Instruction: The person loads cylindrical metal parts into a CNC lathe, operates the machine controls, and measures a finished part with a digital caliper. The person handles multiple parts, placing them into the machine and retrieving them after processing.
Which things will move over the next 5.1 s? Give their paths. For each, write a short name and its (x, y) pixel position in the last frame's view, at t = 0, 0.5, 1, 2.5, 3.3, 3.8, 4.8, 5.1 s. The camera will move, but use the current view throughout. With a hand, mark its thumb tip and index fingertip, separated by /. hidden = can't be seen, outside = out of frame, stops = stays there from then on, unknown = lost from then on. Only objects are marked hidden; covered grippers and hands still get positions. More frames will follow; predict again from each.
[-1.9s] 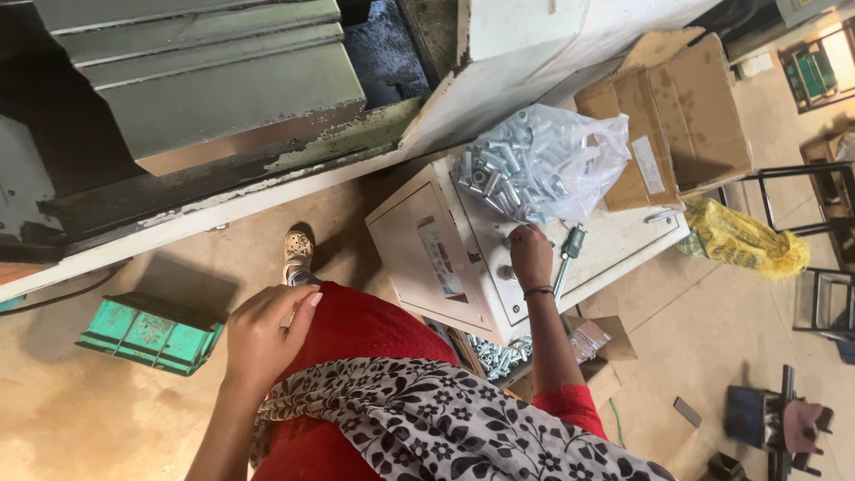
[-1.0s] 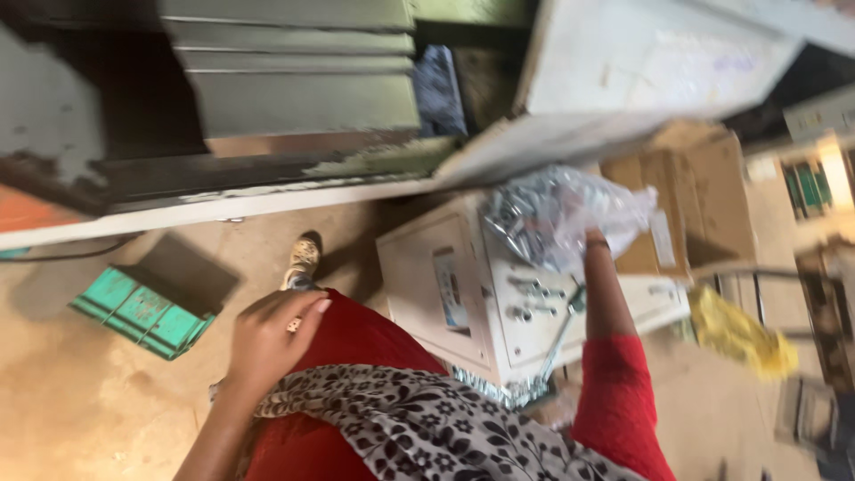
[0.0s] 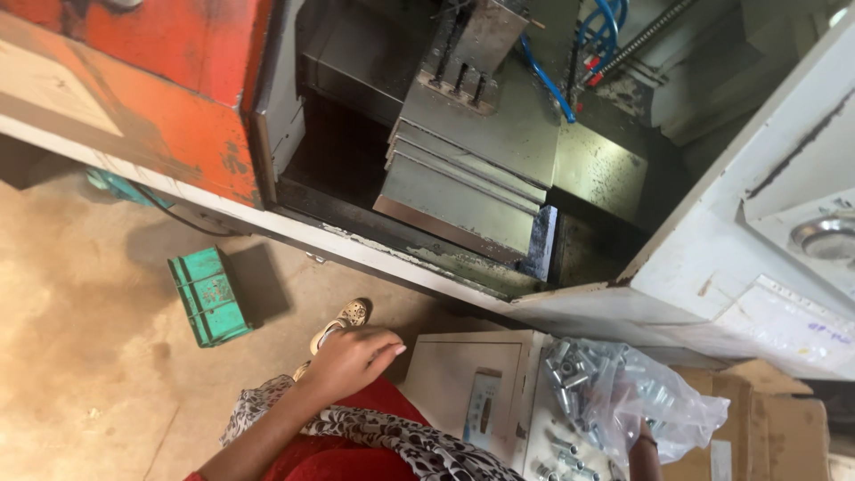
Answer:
handful of silver metal sleeves: hidden hidden hidden hidden (510, 313) (381, 279) (335, 194) (310, 25)
silver metal sleeve: hidden hidden hidden hidden hidden (400, 320) (416, 159) (415, 88)
left hand: (397, 349)/(395, 348) (392, 345)/(390, 344) (393, 348)/(392, 344) (406, 356)/(404, 351) (395, 294)/(426, 289) (355, 262)/(389, 256) (318, 160)/(337, 168) outside
right hand: (602, 374)/(593, 373) (586, 361)/(578, 360) (583, 361)/(580, 359) (637, 354)/(644, 350) (520, 317)/(525, 302) (377, 304)/(371, 294) (450, 154)/(418, 154) (413, 89)/(411, 71)

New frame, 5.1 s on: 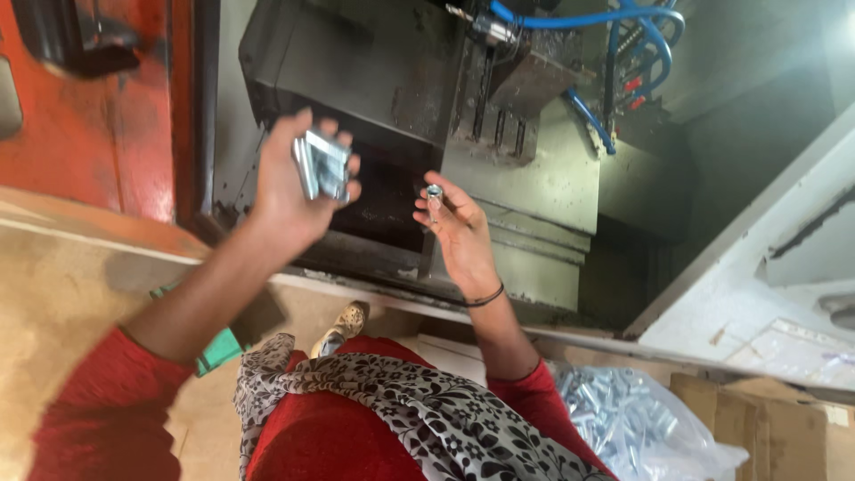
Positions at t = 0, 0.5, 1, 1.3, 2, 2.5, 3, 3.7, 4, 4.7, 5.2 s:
handful of silver metal sleeves: (322, 164) outside (294, 7) (313, 19) (316, 21) (316, 26) (318, 33) (296, 61) (320, 236) (353, 402) (371, 404)
silver metal sleeve: (434, 196) (399, 49) outside outside outside outside outside hidden hidden hidden hidden
silver metal sleeve: hidden outside outside outside outside hidden hidden hidden (781, 302) (535, 367) (431, 444)
left hand: (307, 116)/(325, 132) outside outside outside outside outside outside/(334, 5) outside/(310, 29) (322, 193)/(331, 215) (355, 364)/(353, 371) (387, 390)/(390, 391)
right hand: (433, 199)/(429, 177) (388, 58)/(403, 51) outside outside outside outside outside (564, 181)/(558, 171) (820, 312)/outside (517, 329)/(520, 297) (439, 355)/(429, 348)

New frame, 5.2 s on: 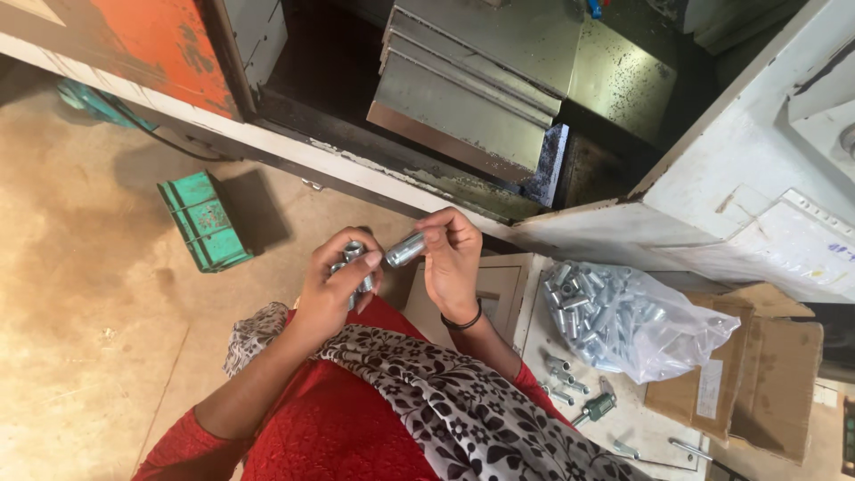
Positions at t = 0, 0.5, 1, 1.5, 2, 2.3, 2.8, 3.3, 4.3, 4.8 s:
handful of silver metal sleeves: (354, 267) (365, 268) (367, 277) (385, 282) (389, 279) (391, 280) (397, 271) (379, 239) hidden hidden
silver metal sleeve: (406, 249) (416, 240) (440, 243) (555, 368) (602, 341) (602, 341) (602, 341) hidden hidden hidden
silver metal sleeve: hidden hidden hidden hidden hidden hidden hidden (411, 225) outside outside
digital caliper: (597, 408) (597, 408) (597, 408) (597, 408) (594, 385) (590, 387) (592, 398) stops
left hand: (372, 256)/(375, 259) (383, 254)/(386, 260) (379, 242)/(381, 251) (391, 247)/(398, 265) (391, 243)/(405, 263) (396, 240)/(409, 258) (409, 240)/(422, 247) (399, 213)/(408, 218) outside outside
right hand: (433, 229)/(423, 225) (428, 241)/(434, 232) (429, 270)/(429, 255) (534, 390)/(537, 383) (598, 371)/(608, 372) (601, 375)/(609, 378) (588, 367)/(605, 369) (394, 233)/(397, 200) outside outside

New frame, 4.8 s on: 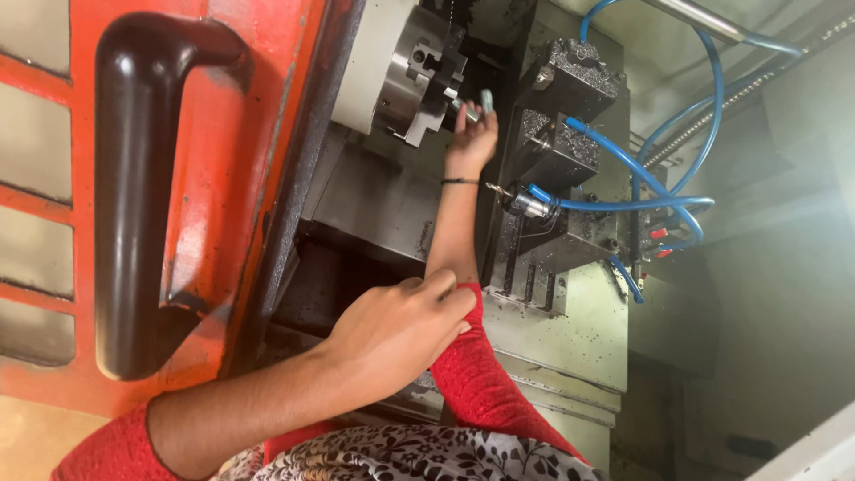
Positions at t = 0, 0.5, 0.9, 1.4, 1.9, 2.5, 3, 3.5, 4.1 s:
handful of silver metal sleeves: hidden hidden hidden hidden hidden (410, 370) outside outside outside
silver metal sleeve: (466, 111) (453, 129) hidden hidden hidden (747, 471) outside outside outside
silver metal sleeve: (486, 102) (461, 101) (457, 104) (453, 103) (459, 102) hidden hidden hidden hidden
left hand: (455, 329)/(452, 309) (442, 331)/(448, 311) (459, 346)/(450, 328) (458, 362)/(452, 343) (450, 351)/(447, 337) (438, 388)/(435, 367) outside outside outside
right hand: (493, 112)/(488, 104) (470, 108)/(472, 94) (474, 98)/(459, 121) (466, 99)/(454, 119) (455, 108)/(459, 96) outside/(747, 479) (853, 480)/outside outside outside

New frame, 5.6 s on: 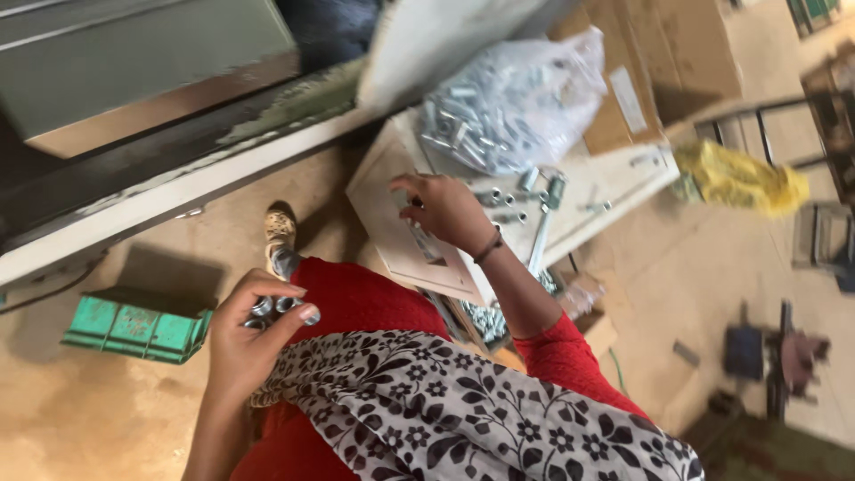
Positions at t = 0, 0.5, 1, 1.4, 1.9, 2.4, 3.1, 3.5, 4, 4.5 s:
handful of silver metal sleeves: (277, 310) (296, 302) (289, 299) (283, 299) (287, 280) (166, 297) outside hidden hidden hidden
silver metal sleeve: (403, 200) (534, 189) hidden hidden hidden hidden hidden hidden hidden hidden
digital caliper: (552, 195) (552, 195) (544, 191) (543, 201) (524, 219) stops
left hand: (310, 309)/(298, 296) (325, 300)/(314, 286) (319, 298)/(309, 284) (311, 296)/(300, 283) (325, 279)/(317, 259) (213, 287)/(201, 265) outside outside outside outside
right hand: (400, 216)/(393, 188) (530, 201)/(540, 198) (536, 163)/(548, 161) (523, 171)/(539, 168) (535, 130)/(546, 145) (226, 294)/(200, 269) outside outside outside outside

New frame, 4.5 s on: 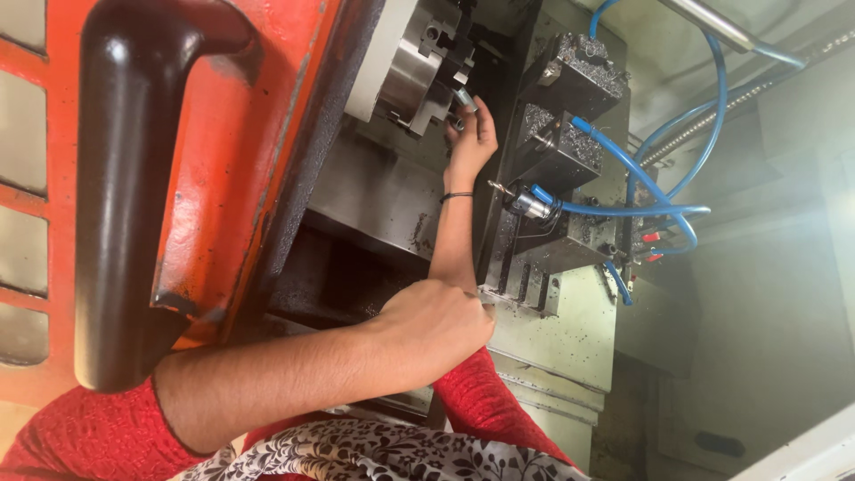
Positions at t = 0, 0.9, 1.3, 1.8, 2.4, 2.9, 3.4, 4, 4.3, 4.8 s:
silver metal sleeve: (454, 123) (446, 126) (445, 122) (461, 301) outside outside outside hidden hidden hidden
silver metal sleeve: (464, 99) (461, 90) (459, 94) (493, 132) hidden hidden hidden hidden hidden hidden
left hand: (449, 332)/(455, 324) (447, 374)/(456, 364) (458, 371)/(463, 361) (471, 282)/(469, 265) outside outside outside outside outside outside
right hand: (470, 110)/(475, 97) (474, 86)/(458, 107) (465, 93)/(458, 93) (462, 295)/(469, 276) outside outside outside outside outside outside

